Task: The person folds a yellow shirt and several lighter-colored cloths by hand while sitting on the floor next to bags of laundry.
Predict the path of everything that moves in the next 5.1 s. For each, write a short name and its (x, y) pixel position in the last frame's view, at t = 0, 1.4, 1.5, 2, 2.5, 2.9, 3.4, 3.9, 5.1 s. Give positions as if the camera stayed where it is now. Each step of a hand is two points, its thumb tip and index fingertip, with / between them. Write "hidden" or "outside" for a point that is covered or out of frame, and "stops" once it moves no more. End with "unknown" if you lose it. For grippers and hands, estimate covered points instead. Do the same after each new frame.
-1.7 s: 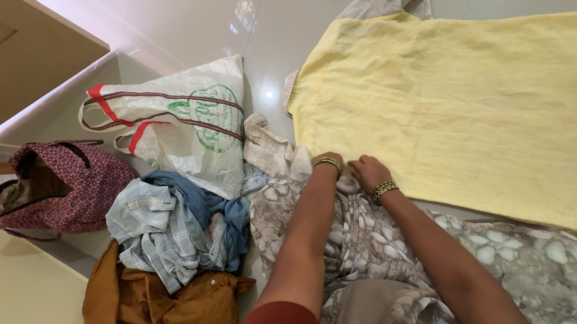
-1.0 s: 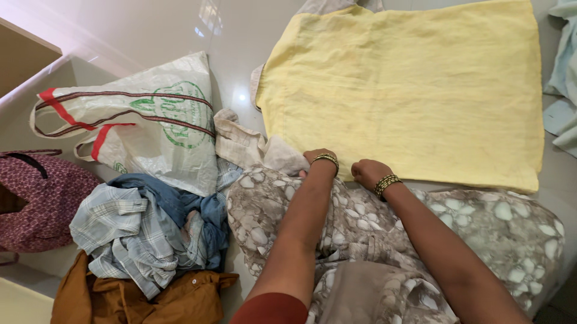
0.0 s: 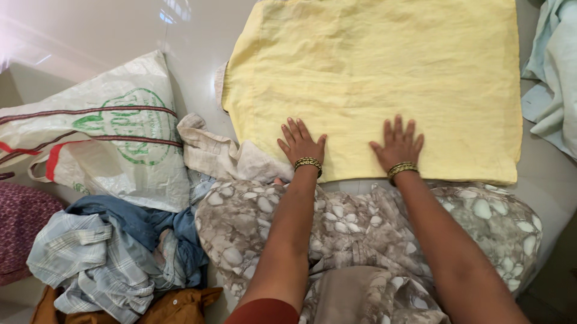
yellow shirt with beige sleeves: (374, 88) (374, 88) (374, 88) (374, 88) (374, 88) (374, 88) (376, 78) (368, 78) (365, 82)
left hand: (327, 135)/(301, 117) (398, 130)/(391, 104) (396, 126)/(385, 100) (419, 120)/(414, 93) (411, 114)/(397, 88) (424, 147)/(419, 118) (408, 156)/(402, 126) (401, 166)/(397, 142) (341, 134)/(341, 127)
right hand: (371, 141)/(387, 119) (407, 122)/(419, 101) (419, 118)/(435, 97) (422, 109)/(437, 88) (475, 111)/(508, 100) (437, 121)/(465, 106) (479, 139)/(489, 141) (484, 151)/(493, 147) (383, 136)/(381, 133)

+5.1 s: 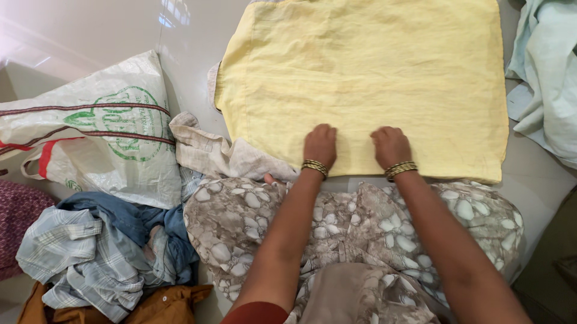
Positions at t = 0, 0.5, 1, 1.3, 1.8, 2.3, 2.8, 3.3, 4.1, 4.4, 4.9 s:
left hand: (332, 138)/(333, 131) (313, 133)/(292, 115) (303, 134)/(278, 119) (264, 140)/(244, 120) (269, 146)/(249, 119) (313, 186)/(301, 171) (311, 165)/(308, 161) (311, 162)/(307, 154) (231, 108)/(228, 108) (251, 98)/(246, 96) (282, 105)/(276, 98)
right hand: (374, 140)/(372, 138) (341, 143)/(353, 120) (335, 152)/(338, 130) (336, 149)/(343, 128) (324, 162)/(326, 141) (439, 171)/(456, 146) (439, 172)/(441, 163) (480, 171)/(477, 166) (499, 130)/(503, 129) (505, 121)/(511, 123) (474, 126)/(491, 114)

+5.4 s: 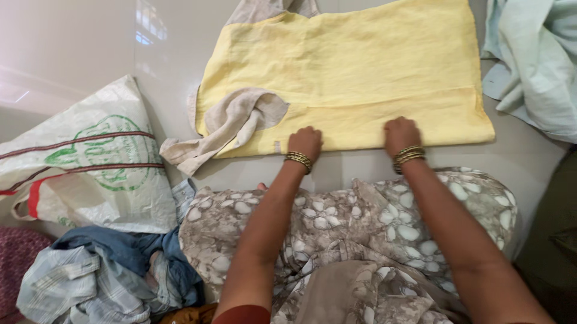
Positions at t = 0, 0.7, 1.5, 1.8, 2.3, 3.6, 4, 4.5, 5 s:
left hand: (322, 142)/(318, 139) (334, 132)/(318, 113) (332, 133)/(320, 111) (356, 129)/(349, 108) (384, 137)/(381, 113) (361, 134)/(361, 113) (335, 137)/(322, 112) (325, 139)/(319, 118) (302, 133)/(286, 111)
right hand: (385, 129)/(386, 129) (375, 124)/(397, 107) (368, 124)/(385, 103) (394, 116)/(417, 101) (427, 110)/(455, 100) (361, 123)/(367, 106) (358, 128)/(370, 106) (329, 138)/(333, 118) (336, 136)/(343, 113)

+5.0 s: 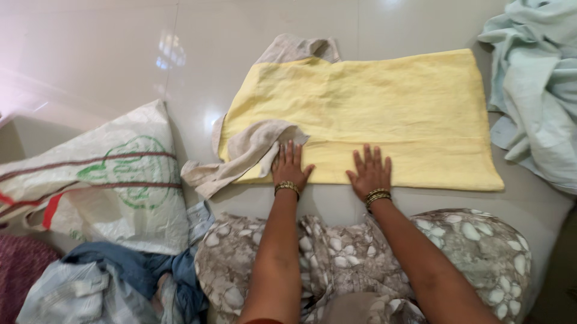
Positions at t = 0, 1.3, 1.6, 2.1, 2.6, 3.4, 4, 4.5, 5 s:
yellow shirt with beige sleeves: (359, 121) (339, 128) (340, 127) (341, 129) (341, 129) (349, 127) (351, 124) (355, 123) (365, 123)
left hand: (314, 166)/(300, 144) (228, 181)/(225, 177) (225, 182)/(218, 177) (234, 159)/(229, 149) (223, 175)/(225, 176) (259, 175)/(257, 174) (276, 172)/(271, 171) (288, 174)/(279, 174) (341, 157)/(333, 143)
right hand: (347, 171)/(356, 149) (320, 190)/(318, 173) (314, 197)/(308, 181) (314, 197)/(309, 180) (314, 198)/(309, 181) (287, 187)/(284, 185) (298, 197)/(290, 182) (314, 185)/(318, 162) (329, 168)/(334, 146)

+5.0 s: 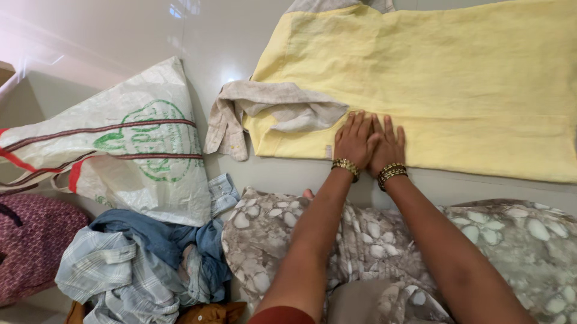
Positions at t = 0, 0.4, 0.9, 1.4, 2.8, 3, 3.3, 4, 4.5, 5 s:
left hand: (377, 134)/(369, 116) (368, 137)/(348, 115) (392, 148)/(383, 119) (420, 150)/(420, 122) (377, 148)/(366, 119) (349, 157)/(331, 129) (336, 165)/(312, 137) (240, 150)/(225, 144) (228, 151)/(207, 138) (217, 123)/(208, 120)
right hand: (361, 144)/(368, 119) (407, 144)/(426, 123) (412, 142)/(432, 121) (441, 139)/(466, 121) (539, 131)/outside (479, 135)/(505, 118) (425, 157)/(435, 134) (397, 190)/(396, 154) (397, 193)/(394, 154) (396, 197)/(396, 157)

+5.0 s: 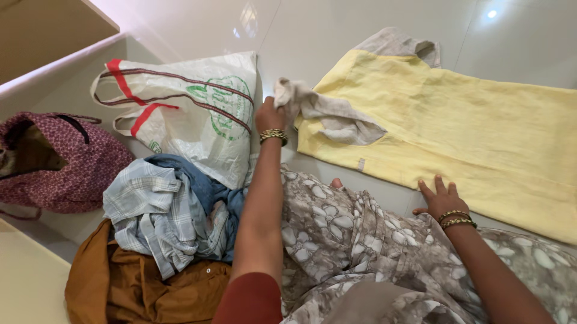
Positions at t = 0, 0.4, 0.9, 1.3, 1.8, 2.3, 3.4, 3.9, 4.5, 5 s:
yellow shirt with beige sleeves: (442, 131) (434, 134) (437, 131) (438, 131) (437, 132) (433, 129) (432, 129) (434, 135) (434, 130) (433, 138)
left hand: (281, 107)/(275, 103) (412, 165)/(417, 160) (401, 165)/(407, 156) (414, 167)/(414, 162) (408, 160)/(407, 154) (427, 178)/(428, 169) (424, 172)/(418, 169) (446, 209)/(442, 190) (438, 182)/(442, 121) (461, 160)/(461, 153)
right hand: (412, 215)/(419, 182) (404, 185)/(431, 157) (441, 174)/(443, 159) (422, 180)/(426, 163) (429, 185)/(428, 182) (440, 184)/(442, 174) (469, 179)/(464, 172) (480, 194)/(491, 176) (557, 161)/(533, 166) (561, 179)/outside

